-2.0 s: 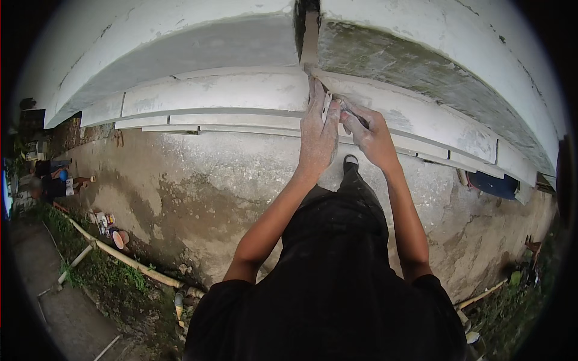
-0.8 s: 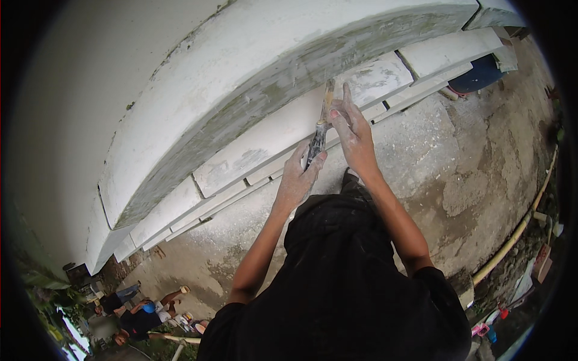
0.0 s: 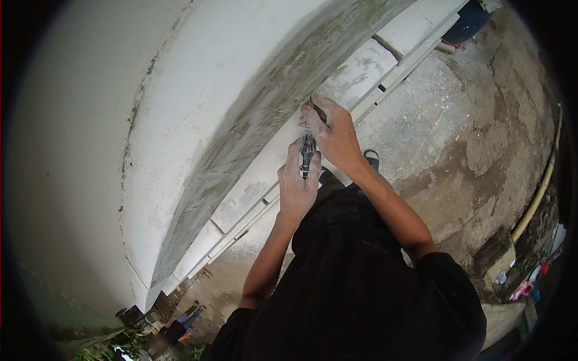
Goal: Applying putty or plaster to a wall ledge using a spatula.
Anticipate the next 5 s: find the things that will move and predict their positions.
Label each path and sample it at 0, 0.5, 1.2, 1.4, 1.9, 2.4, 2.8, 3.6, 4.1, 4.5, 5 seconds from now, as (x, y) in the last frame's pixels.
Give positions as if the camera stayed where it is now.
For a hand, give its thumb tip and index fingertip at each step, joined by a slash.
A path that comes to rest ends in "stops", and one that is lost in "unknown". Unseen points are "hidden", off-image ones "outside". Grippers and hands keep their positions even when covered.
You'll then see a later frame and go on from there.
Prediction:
putty knife with black handle: (308, 131) (309, 123) (304, 133) (306, 127) (305, 131) (305, 142) (307, 155) (290, 157) (305, 147) (303, 141) (306, 145)
folded white sandpaper: hidden hidden hidden hidden hidden hidden hidden (276, 171) (283, 170) (288, 167) (283, 173)
left hand: (317, 157)/(306, 140) (315, 150)/(307, 134) (307, 160)/(296, 131) (308, 161)/(298, 136) (309, 166)/(297, 144) (310, 167)/(296, 145) (315, 174)/(302, 154) (286, 165)/(270, 151) (293, 162)/(268, 150) (293, 155)/(282, 148) (288, 161)/(276, 154)
right hand: (306, 111)/(308, 107) (310, 98)/(310, 94) (302, 117)/(299, 113) (296, 120)/(298, 112) (290, 130)/(298, 123) (293, 137)/(316, 91) (292, 147)/(299, 119) (321, 181)/(285, 150) (317, 152)/(291, 142) (315, 141)/(287, 135) (309, 149)/(293, 140)

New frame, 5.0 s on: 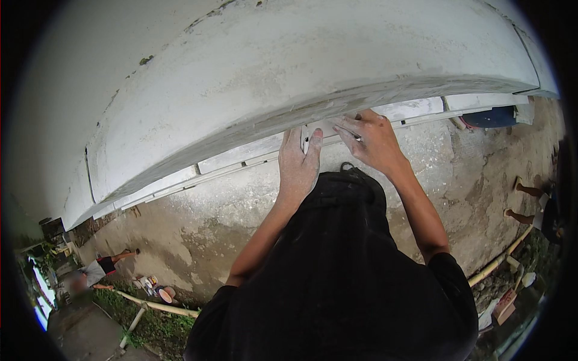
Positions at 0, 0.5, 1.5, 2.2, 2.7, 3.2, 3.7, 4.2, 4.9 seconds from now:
putty knife with black handle: (341, 127) (339, 128) (338, 127) (328, 129) (327, 128) (328, 125) (307, 125) (226, 137) (217, 139)
folded white sandpaper: (304, 141) (310, 139) (301, 145) (293, 144) (294, 146) (309, 137) (294, 139) (229, 150) (226, 143)
left hand: (319, 132)/(304, 121) (326, 133)/(315, 123) (321, 138)/(308, 120) (311, 139)/(298, 124) (310, 136)/(298, 125) (324, 136)/(299, 109) (302, 146)/(269, 112) (235, 156)/(204, 138) (230, 151)/(209, 133)
right hand: (342, 133)/(333, 117) (347, 135)/(328, 115) (340, 134)/(330, 117) (328, 135)/(327, 125) (332, 133)/(312, 113) (334, 131)/(325, 115) (322, 146)/(313, 123) (232, 142)/(236, 134) (222, 146)/(231, 148)

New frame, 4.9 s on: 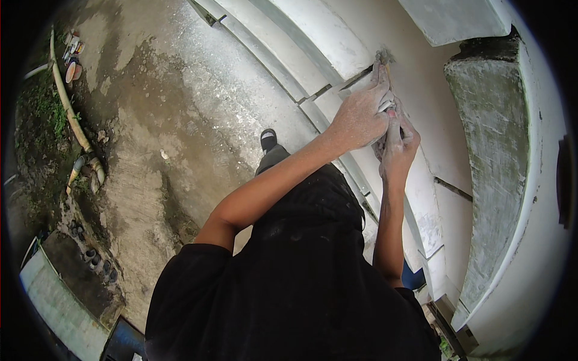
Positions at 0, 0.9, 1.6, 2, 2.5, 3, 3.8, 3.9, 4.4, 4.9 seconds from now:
putty knife with black handle: (389, 97) (386, 103) (387, 94) (388, 85) (385, 81) (377, 63) (383, 73) (381, 72) (377, 71) (372, 67)
folded white sandpaper: (384, 106) (380, 113) (384, 102) (384, 95) (382, 91) (377, 74) (380, 84) (378, 85) (373, 80) (365, 75)
left hand: (380, 116)/(383, 78) (377, 113)/(382, 82) (382, 116)/(387, 84) (380, 108)/(385, 82) (381, 103)/(381, 82) (379, 90)/(379, 64) (380, 93)/(380, 71) (376, 97)/(377, 74) (371, 98)/(372, 71) (366, 88)/(369, 70)
right hand: (392, 111)/(381, 114) (389, 114)/(382, 108) (391, 110)/(377, 115) (391, 102)/(385, 98) (386, 97)/(382, 99) (390, 89)/(386, 84) (386, 95)/(385, 85) (383, 96)/(381, 86) (378, 85)/(375, 82) (375, 84)/(376, 74)

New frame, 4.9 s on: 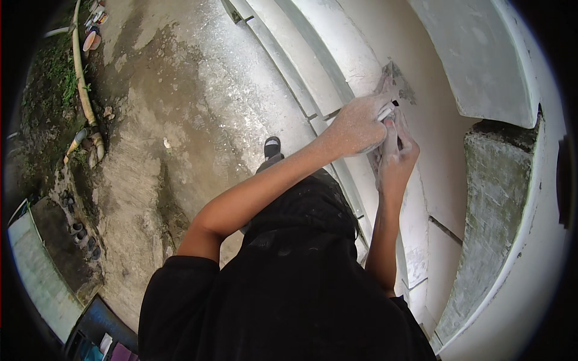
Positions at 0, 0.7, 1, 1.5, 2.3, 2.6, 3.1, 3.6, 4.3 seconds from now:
putty knife with black handle: (393, 105) (396, 102) (394, 110) (394, 111) (398, 97) (391, 95) (390, 88) (391, 88) (392, 101)
folded white sandpaper: (385, 112) (391, 110) (385, 118) (387, 114) (391, 94) (390, 97) (387, 88) (387, 91) (386, 102)
left hand: (383, 125)/(389, 107) (385, 128)/(395, 103) (384, 125)/(393, 99) (385, 120)/(391, 99) (387, 117)/(393, 90) (382, 112)/(386, 92) (379, 108)/(387, 88) (381, 107)/(388, 84) (382, 98)/(385, 82)
right hand: (393, 123)/(395, 111) (397, 122)/(399, 111) (393, 121)/(395, 112) (393, 112)/(394, 109) (398, 118)/(396, 109) (387, 111)/(390, 99) (388, 104)/(380, 104) (388, 105)/(385, 96) (390, 104)/(383, 105)

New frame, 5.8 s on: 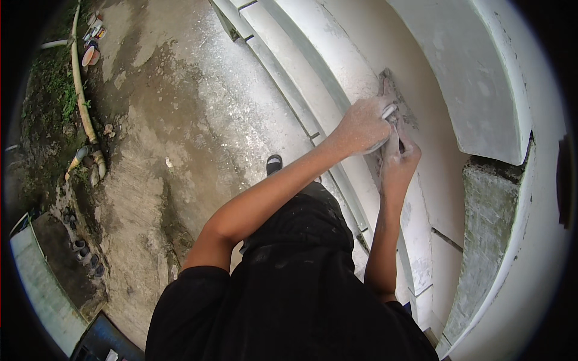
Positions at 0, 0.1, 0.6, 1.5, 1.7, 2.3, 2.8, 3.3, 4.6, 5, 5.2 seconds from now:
putty knife with black handle: (393, 111) (386, 105) (393, 114) (402, 198) (404, 202) (412, 181) (399, 182) (359, 152) (407, 192) (397, 193) (406, 201)
folded white sandpaper: (387, 112) (380, 101) (389, 107) (304, 55) (342, 105) (342, 105) (340, 117) (313, 112) hidden (392, 135) (390, 131)
left hand: (383, 123)/(386, 110) (382, 122)/(383, 111) (384, 121)/(387, 102) (350, 49)/(336, 27) (385, 108)/(378, 82) (355, 108)/(349, 93) (344, 127)/(344, 108) (326, 116)/(321, 108) (363, 102)/(369, 85) (383, 141)/(390, 120) (375, 141)/(388, 123)
right hand: (387, 128)/(389, 114) (386, 129)/(388, 116) (393, 127)/(390, 117) (399, 206)/(406, 193) (400, 212)/(408, 198) (412, 201)/(417, 180) (402, 204)/(407, 184) (366, 178)/(371, 156) (398, 209)/(413, 193) (393, 212)/(406, 194) (398, 219)/(412, 202)

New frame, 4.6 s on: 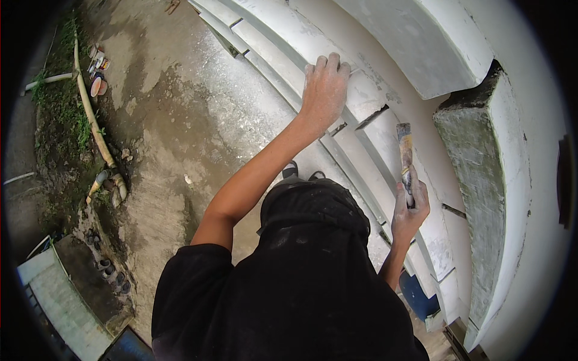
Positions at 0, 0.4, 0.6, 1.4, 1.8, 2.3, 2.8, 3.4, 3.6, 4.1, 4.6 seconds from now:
putty knife with black handle: (407, 168) (398, 171) (408, 178) (415, 186) (393, 161) (377, 137) (380, 112) (379, 98) (381, 105) stops
folded white sandpaper: hidden (383, 116) (379, 111) (392, 125) (322, 52) (306, 50) (339, 85) (379, 96) (384, 102) (381, 107) (378, 105)
left hand: (349, 90)/(352, 74) (377, 124)/(378, 102) (367, 124)/(375, 105) (385, 132)/(389, 124) (320, 65)/(329, 57) (305, 49)/(305, 47) (344, 92)/(347, 83) (375, 112)/(370, 79) (377, 116)/(375, 91) (370, 117)/(369, 84) (369, 114)/(370, 78)
right hand: (401, 186)/(413, 168) (397, 191)/(406, 170) (404, 197)/(414, 178) (408, 206)/(419, 187) (383, 180)/(399, 162) (366, 151)/(384, 140) (376, 134)/(391, 111) (378, 125)/(384, 105) (377, 131)/(384, 107) stops

